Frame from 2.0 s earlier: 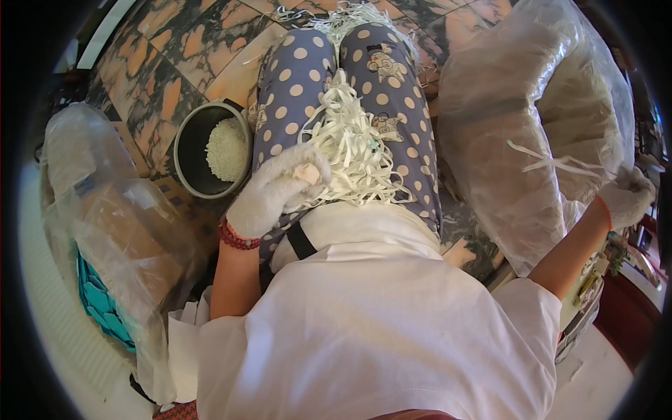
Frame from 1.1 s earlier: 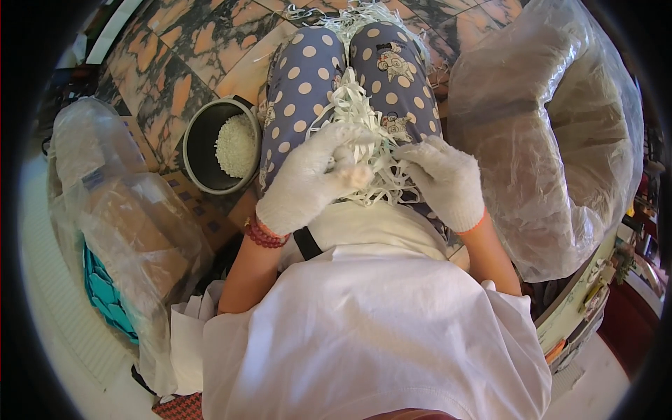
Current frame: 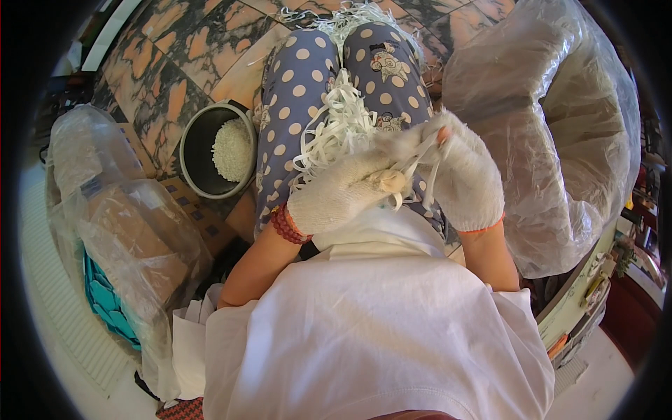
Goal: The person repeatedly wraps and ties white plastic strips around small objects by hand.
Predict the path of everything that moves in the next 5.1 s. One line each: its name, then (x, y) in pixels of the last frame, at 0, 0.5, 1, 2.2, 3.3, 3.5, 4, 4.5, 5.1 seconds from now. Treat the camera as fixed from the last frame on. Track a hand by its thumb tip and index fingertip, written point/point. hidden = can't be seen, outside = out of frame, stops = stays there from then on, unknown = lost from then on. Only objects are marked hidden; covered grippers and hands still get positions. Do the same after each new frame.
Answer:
white plastic strip: (420, 160) (441, 170) (403, 142) (378, 126) (447, 163) (425, 167) (372, 179) (475, 168) (482, 184)
left hand: (396, 182)/(411, 179) (391, 213)/(379, 222) (377, 174)/(394, 185) (351, 170)/(369, 157) (380, 214)/(386, 211) (358, 213)/(368, 211) (362, 191)/(370, 196) (366, 228)/(373, 231) (387, 205)/(399, 204)
right hand: (451, 124)/(420, 133) (525, 79)/(529, 107) (430, 97)/(399, 124) (408, 92)/(399, 108) (523, 92)/(526, 114) (620, 117)/(616, 129) (380, 185)/(373, 168) (576, 124)/(564, 125) (637, 198)/(625, 183)

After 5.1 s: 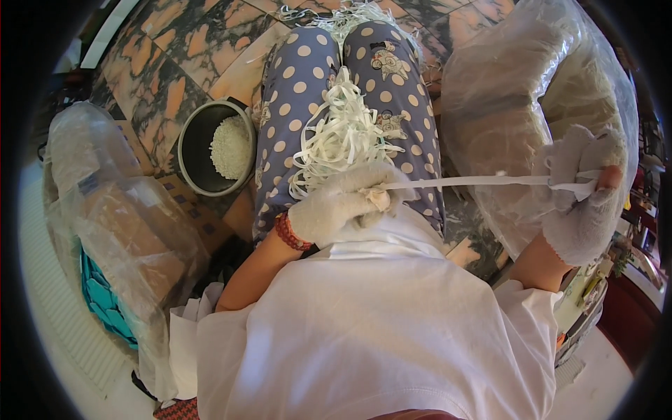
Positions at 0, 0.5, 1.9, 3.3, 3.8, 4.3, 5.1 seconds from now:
white plastic strip: hidden hidden (374, 145) (308, 134) (381, 219) (402, 227) (393, 188)
left hand: (387, 202)/(399, 201) (384, 178)/(387, 176) (329, 143)/(334, 99) (288, 146)/(315, 127) (370, 229)/(369, 233) (223, 151)/(225, 158) (378, 194)/(382, 198)

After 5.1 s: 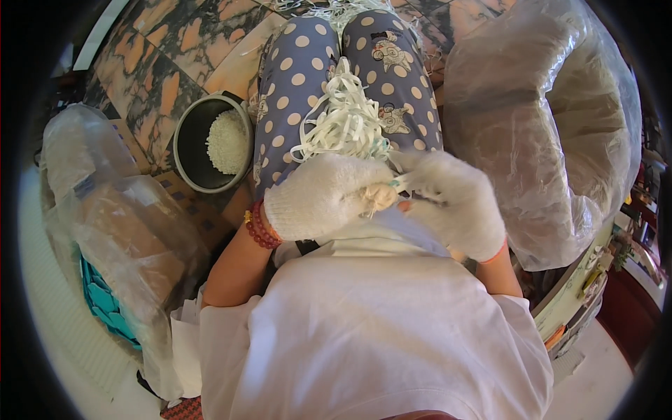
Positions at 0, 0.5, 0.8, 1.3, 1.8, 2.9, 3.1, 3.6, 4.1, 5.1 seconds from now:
white plastic strip: (397, 186) (551, 135) (586, 125) hidden hidden hidden hidden hidden hidden hidden
white plastic strip: hidden hidden hidden hidden hidden hidden (384, 155) (452, 167) (483, 181) (408, 154)
left hand: (382, 192)/(385, 196) (342, 199)/(341, 200) (330, 138)/(336, 155) (351, 128)/(370, 126) (344, 127)/(362, 119) (290, 127)/(311, 122) (316, 142)/(337, 137) (404, 187)/(400, 184) (371, 220)/(358, 216) (378, 182)/(386, 173)
right hand: (406, 205)/(413, 177) (598, 165)/(588, 147) (597, 135)/(601, 126) (525, 119)/(534, 102) (386, 170)/(379, 167) (504, 139)/(512, 118) (406, 165)/(402, 151) (468, 156)/(460, 153) (596, 120)/(594, 136) (418, 184)/(408, 111)

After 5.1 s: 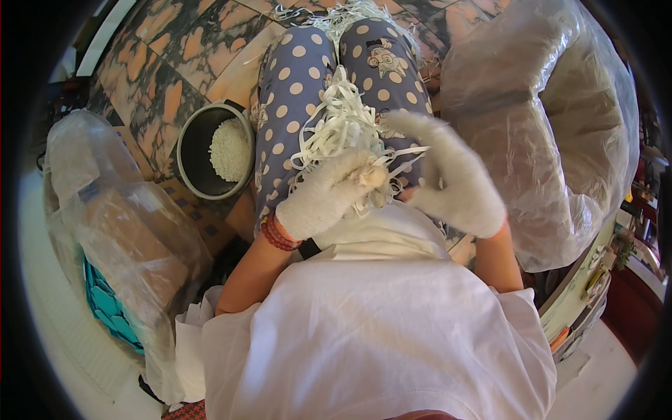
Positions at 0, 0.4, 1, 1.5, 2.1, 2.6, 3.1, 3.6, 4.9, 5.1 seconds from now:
white plastic strip: (404, 157) (392, 172) (466, 192) hidden hidden hidden hidden hidden hidden hidden
white plastic strip: hidden hidden hidden hidden hidden (392, 189) (422, 170) (413, 171) (497, 142) (451, 154)
left hand: (375, 185)/(383, 177) (375, 176)/(384, 166) (378, 234)/(373, 244) (348, 204)/(354, 214) (341, 177)/(345, 194) (352, 178)/(368, 174) (398, 200)/(412, 168) (393, 192)/(400, 177) (332, 197)/(354, 193) (406, 192)/(419, 177)
right hand: (415, 186)/(403, 116) (404, 165)/(401, 166) (575, 126)/(571, 141) (658, 174)/(651, 174) (568, 135)/(570, 109) (409, 195)/(401, 186) (438, 173)/(435, 168) (447, 168)/(437, 178) (579, 120)/(566, 119) (503, 111)/(505, 120)

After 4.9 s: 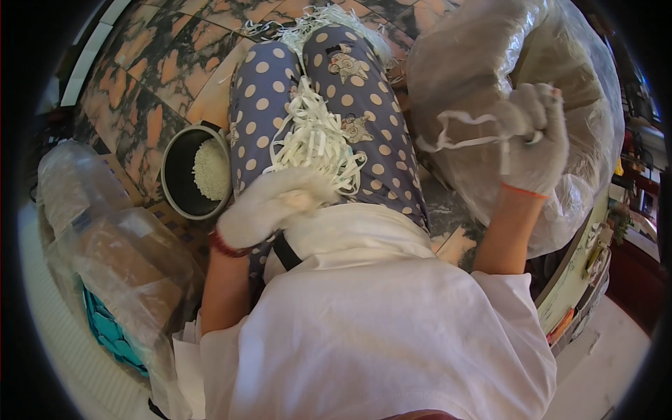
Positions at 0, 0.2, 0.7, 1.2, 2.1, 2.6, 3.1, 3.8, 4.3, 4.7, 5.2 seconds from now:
white plastic strip: (467, 131) (417, 150) (402, 164) (565, 132) hidden hidden hidden hidden hidden hidden hidden
white plastic strip: hidden hidden hidden hidden (305, 112) (356, 124) (383, 143) (457, 86) hidden hidden hidden
white plastic strip: hidden hidden hidden hidden hidden hidden hidden (316, 111) (350, 111) (389, 97) (343, 94)
left hand: (305, 206)/(326, 200) (376, 193)/(389, 177) (395, 178)/(392, 180) (204, 171)/(213, 170) (214, 136)/(214, 143) (303, 136)/(288, 87) (340, 170)/(338, 186) (286, 156)/(300, 153) (319, 143)/(316, 93) (354, 142)/(350, 147) (293, 119)/(319, 108)
right hand: (552, 96)/(537, 97) (466, 98)/(468, 106) (461, 100)/(445, 118) (618, 127)/(624, 120) (324, 107)/(332, 110) (348, 128)/(339, 124) (430, 81)/(421, 77) (331, 110)/(336, 87) (353, 114)/(348, 110) (439, 58)/(424, 62) (409, 93)/(390, 92)

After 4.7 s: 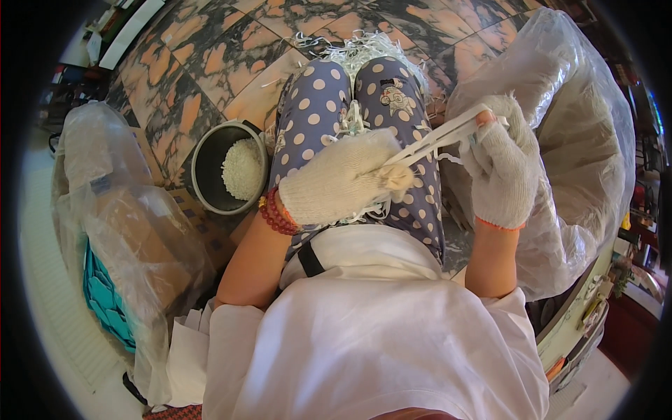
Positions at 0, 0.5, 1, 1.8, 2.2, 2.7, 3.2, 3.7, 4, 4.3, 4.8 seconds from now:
white plastic strip: (436, 139) (396, 128) (400, 144) (422, 146) (394, 176) (471, 197) (581, 163) hidden hidden hidden hidden
white plastic strip: hidden hidden hidden hidden hidden hidden hidden hidden (365, 129) (376, 142) (427, 144)
left hand: (398, 172)/(392, 176) (348, 141)/(372, 135) (406, 174)/(402, 153) (383, 179)/(389, 166) (381, 186)/(389, 175) (363, 240)/(354, 249) (353, 203)/(347, 223) (333, 173)/(355, 173) (333, 178)/(354, 172) (364, 163)/(361, 143) (378, 178)/(389, 187)
right hand: (483, 113)/(470, 113) (452, 137)/(435, 134) (415, 148)/(406, 150) (484, 139)/(491, 114) (399, 188)/(393, 166) (578, 155)/(566, 145) (606, 164)/(608, 156) (442, 154)/(437, 130) (385, 136)/(376, 130) (394, 140)/(386, 134) (491, 130)/(482, 112)

